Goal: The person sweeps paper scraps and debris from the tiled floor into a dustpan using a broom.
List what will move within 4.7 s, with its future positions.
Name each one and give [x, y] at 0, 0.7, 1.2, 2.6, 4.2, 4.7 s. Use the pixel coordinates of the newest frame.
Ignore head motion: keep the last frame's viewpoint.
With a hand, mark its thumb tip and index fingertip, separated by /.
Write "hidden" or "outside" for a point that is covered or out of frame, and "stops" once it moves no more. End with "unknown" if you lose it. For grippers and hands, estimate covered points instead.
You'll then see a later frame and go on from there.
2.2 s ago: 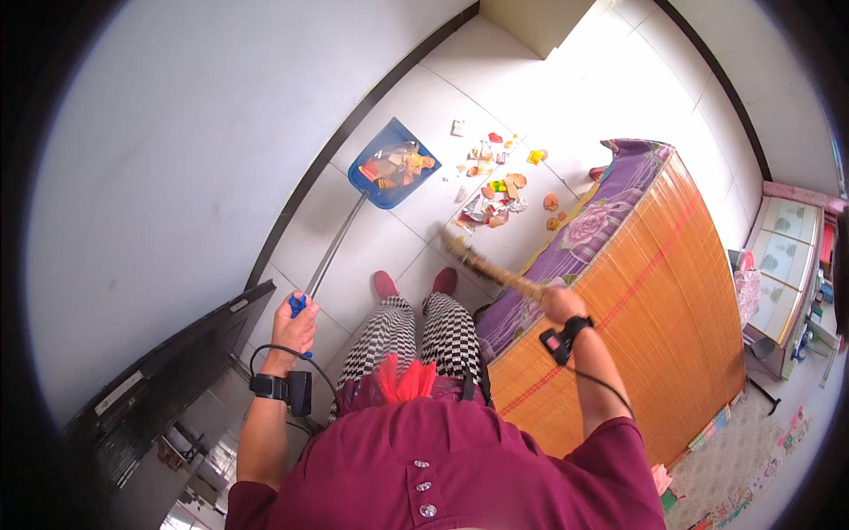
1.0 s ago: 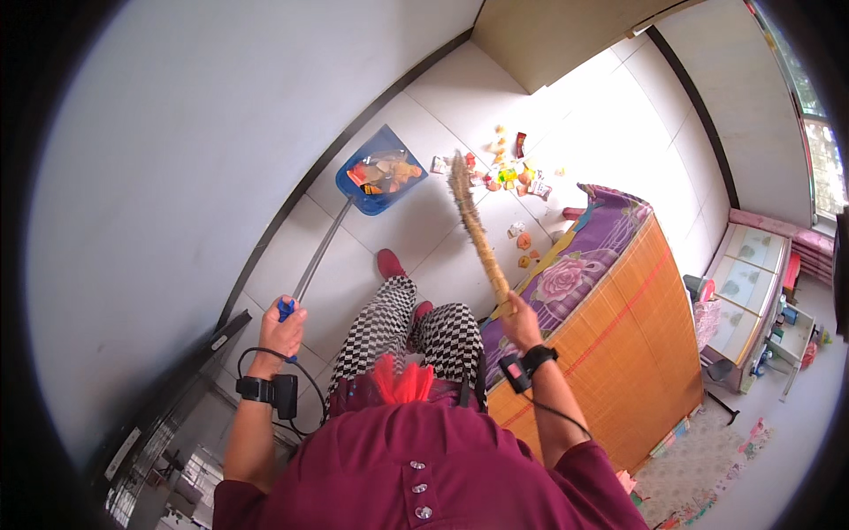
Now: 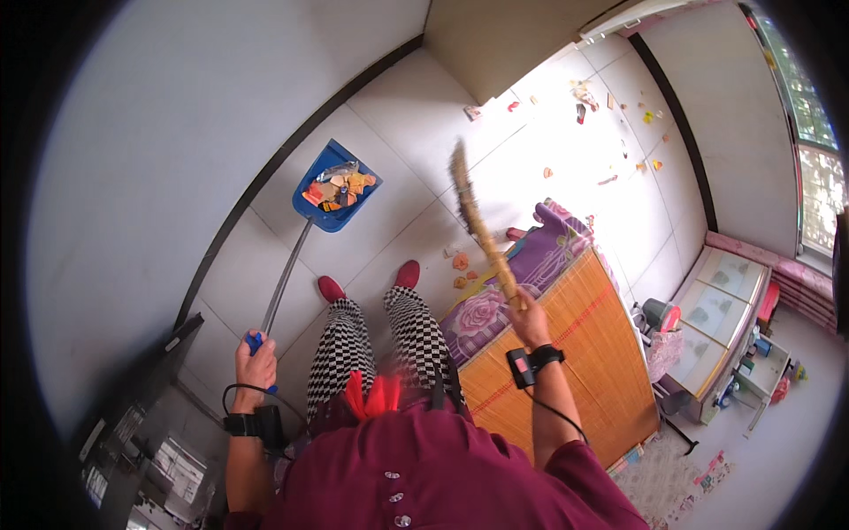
blue long-handled dustpan: [333, 193] [308, 220] [296, 226] [323, 213] [322, 173] [323, 151]
straw broom: [478, 225] [431, 295] [445, 272] [457, 275] [458, 262] [435, 278]
left hand: [271, 341]/[264, 342] [248, 350]/[242, 350] [245, 355]/[239, 355] [281, 366]/[276, 366] [250, 304]/[243, 303] [243, 270]/[237, 270]
right hand: [512, 304]/[519, 289] [472, 348]/[477, 338] [468, 358]/[478, 342] [524, 339]/[522, 319] [468, 294]/[467, 297] [454, 305]/[449, 311]

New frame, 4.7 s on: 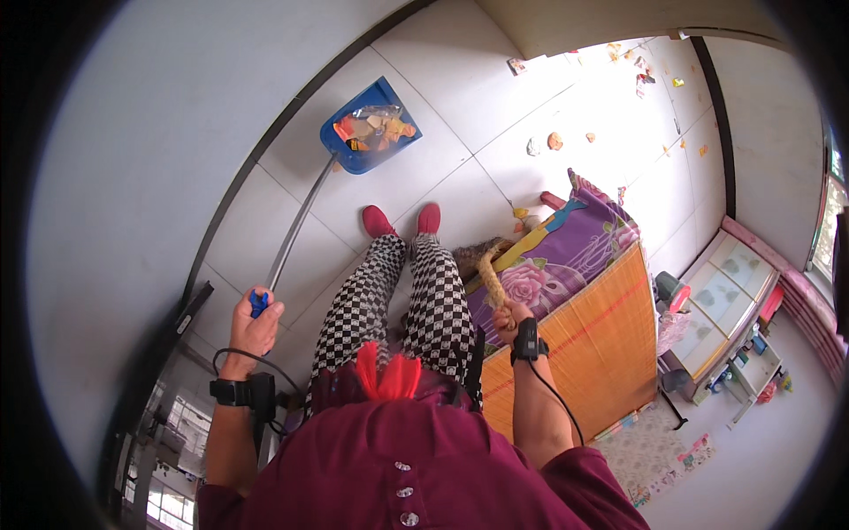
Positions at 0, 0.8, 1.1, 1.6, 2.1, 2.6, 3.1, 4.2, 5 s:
blue long-handled dustpan: [367, 132] [390, 99] [393, 84] [391, 96] [383, 106] [387, 91] [343, 127] [333, 114] [281, 199]
straw broom: [487, 269] [510, 210] [520, 205] [486, 172] [474, 185] [518, 143] [483, 147] [553, 86] [409, 169]
left hand: [279, 305]/[269, 305] [292, 254]/[282, 251] [299, 239]/[288, 238] [306, 234]/[296, 234] [297, 219]/[284, 228] [300, 239]/[293, 239] [282, 324]/[275, 326] [307, 386]/[293, 373] [300, 417]/[286, 407]
right hand: [506, 299]/[501, 306] [524, 287]/[524, 278] [542, 294]/[541, 288] [527, 289]/[537, 264] [521, 292]/[528, 269] [537, 249]/[545, 232] [536, 231]/[535, 217] [584, 163]/[576, 157] [472, 209]/[470, 198]

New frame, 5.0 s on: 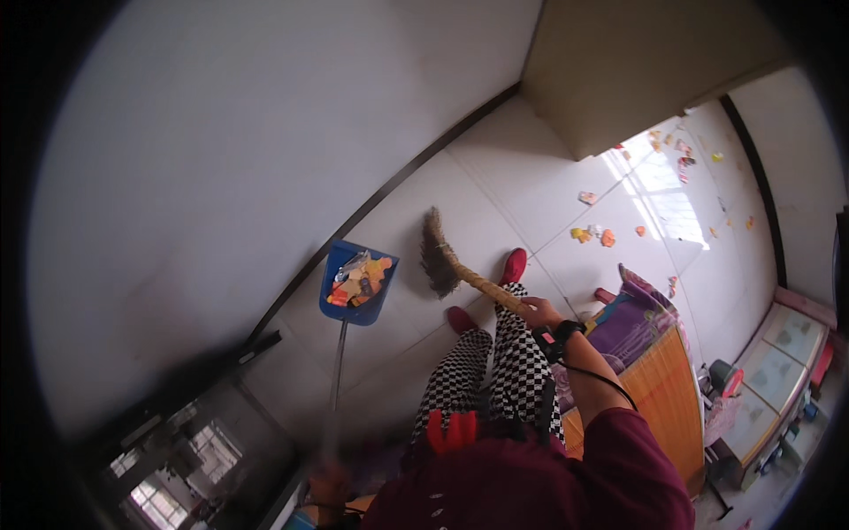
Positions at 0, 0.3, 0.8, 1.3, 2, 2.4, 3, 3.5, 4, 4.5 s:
blue long-handled dustpan: [357, 288] [399, 255] [526, 209] [629, 211] [747, 177] [763, 154] [787, 162] [795, 137] [786, 125] [797, 132]
straw broom: [467, 276] [577, 241] [584, 266] [714, 219] [732, 253] [711, 253] [731, 271] [761, 200] [731, 157] [760, 183]
paper scraps and wrappers: [670, 166] [670, 166] [670, 166] [719, 175] [776, 185] [776, 185] [776, 185] [790, 189] [770, 180] [791, 187]
left hand: [336, 468]/[326, 457] [351, 416]/[346, 419] [428, 368]/[428, 380] [544, 323]/[526, 332] [709, 207]/[705, 203] [731, 162]/[727, 158] [770, 150]/[767, 147] [787, 145]/[787, 144] [785, 147]/[784, 146] [789, 144]/[789, 140]
right hand: [519, 313]/[518, 303] [595, 306]/[595, 297] [624, 309]/[624, 298] [712, 287]/[714, 278] [722, 305]/[720, 302] [715, 303]/[714, 302] [728, 282]/[726, 284] [764, 249]/[759, 247] [743, 189]/[738, 188] [764, 229]/[761, 227]

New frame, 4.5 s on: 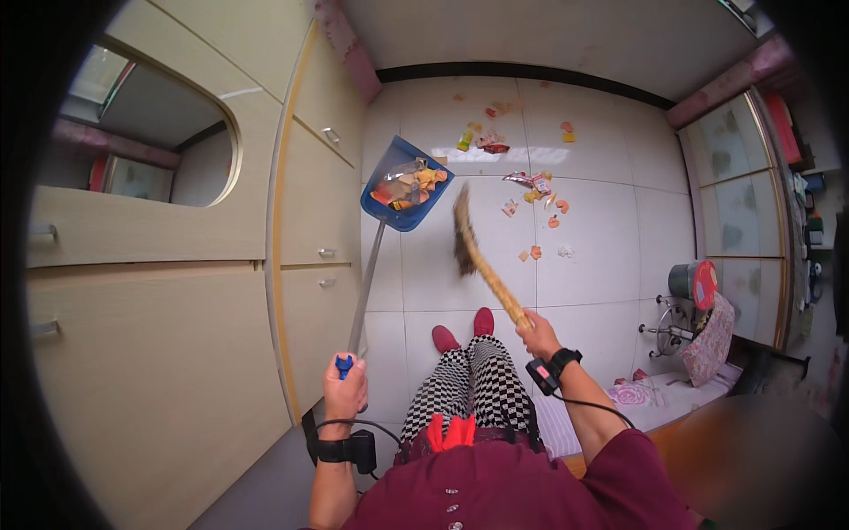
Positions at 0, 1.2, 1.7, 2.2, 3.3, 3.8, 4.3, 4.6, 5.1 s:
blue long-handled dustpan: [403, 191] [571, 156] [557, 153] [475, 141] [526, 96] [531, 77] [552, 68] [562, 75] [577, 88]
straw broom: [479, 261] [620, 219] [590, 258] [584, 151] [549, 145] [563, 115] [575, 121] [598, 119] [614, 144]
paper scraps and wrappers: [528, 183] [622, 172] [622, 146] [582, 104] [592, 107] [593, 96] [610, 91] [615, 97] [619, 106]
left hand: [362, 363]/[355, 365] [525, 311]/[518, 322] [542, 313]/[538, 325] [483, 292]/[477, 302] [540, 177]/[539, 182] [559, 147]/[559, 151] [579, 135]/[578, 139] unknown
right hand: [520, 326]/[525, 309] [654, 266]/[650, 258] [642, 285]/[635, 272] [622, 204]/[620, 192] [586, 179]/[582, 173] [595, 130]/[591, 128] [612, 141]/[607, 138] [632, 141]/[629, 138] [650, 173]/[647, 169]

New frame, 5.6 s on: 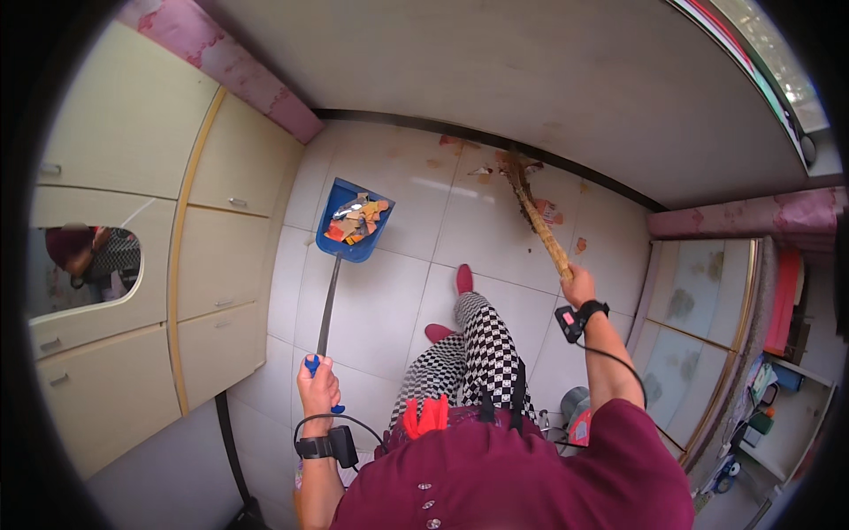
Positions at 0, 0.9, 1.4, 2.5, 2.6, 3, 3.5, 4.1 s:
blue long-handled dustpan: [353, 224] [485, 139] [463, 144] [295, 234] [283, 250] [261, 247] [273, 156] [294, 127]
straw broom: [535, 216] [585, 239] [633, 235] [522, 233] [488, 229] [445, 202] [366, 153] [426, 157]
paper scraps and wrappers: [524, 185] [554, 162] [487, 196] [487, 196] [431, 184] [391, 187] [410, 136] [443, 129]
left hand: [327, 360]/[323, 367] [427, 273]/[421, 282] [426, 306]/[422, 318] [298, 361]/[298, 370] [292, 361]/[291, 370] [271, 344]/[271, 353] [256, 261]/[250, 270] [236, 209]/[229, 214]
right hand: [564, 281]/[567, 268] [593, 288]/[593, 282] [643, 275]/[643, 268] [530, 257]/[531, 258] [513, 257]/[514, 256] [491, 246]/[495, 231] [411, 163]/[413, 164] [458, 194]/[457, 196]

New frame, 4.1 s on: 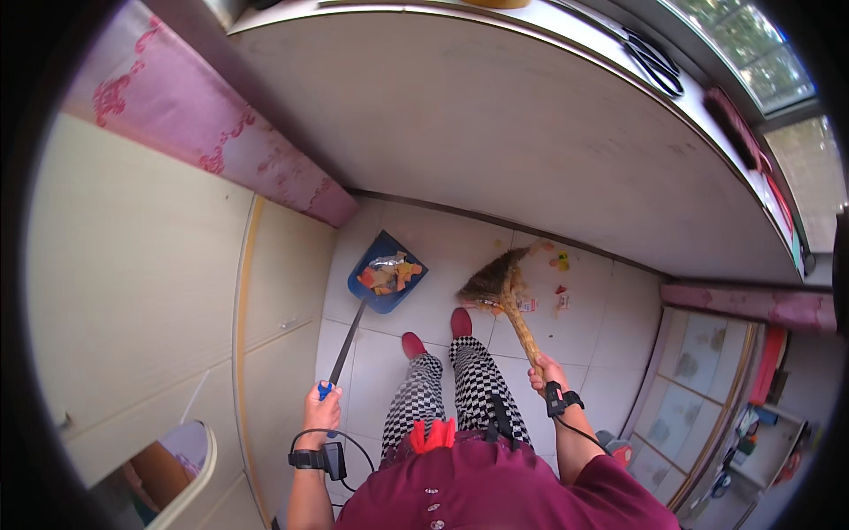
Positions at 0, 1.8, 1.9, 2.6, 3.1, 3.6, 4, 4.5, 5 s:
blue long-handled dustpan: [385, 277] [626, 210] [633, 227] [624, 239] [620, 244] [588, 241] [567, 236] [566, 240] [581, 258]
straw broom: [509, 301] hidden hidden hidden [607, 329] [627, 271] [597, 304] [539, 381] [556, 354]
paper scraps and wrappers: [533, 281] hidden hidden hidden [617, 292] [627, 293] [612, 305] [556, 392] [533, 410]
left hand: [341, 390]/[333, 394] [447, 257]/[437, 251] [451, 236]/[442, 230] [483, 195]/[475, 189] [516, 235]/[511, 223] [487, 255]/[484, 245] [447, 256]/[443, 247] [441, 253]/[437, 243] [469, 250]/[467, 239]
right hand: [538, 357]/[533, 350] [553, 320]/[555, 329] [560, 303]/[561, 311] [599, 280]/[596, 285] [572, 372]/[572, 370] [613, 300]/[609, 301] [582, 342]/[579, 340] [517, 405]/[514, 406] [525, 390]/[522, 388]

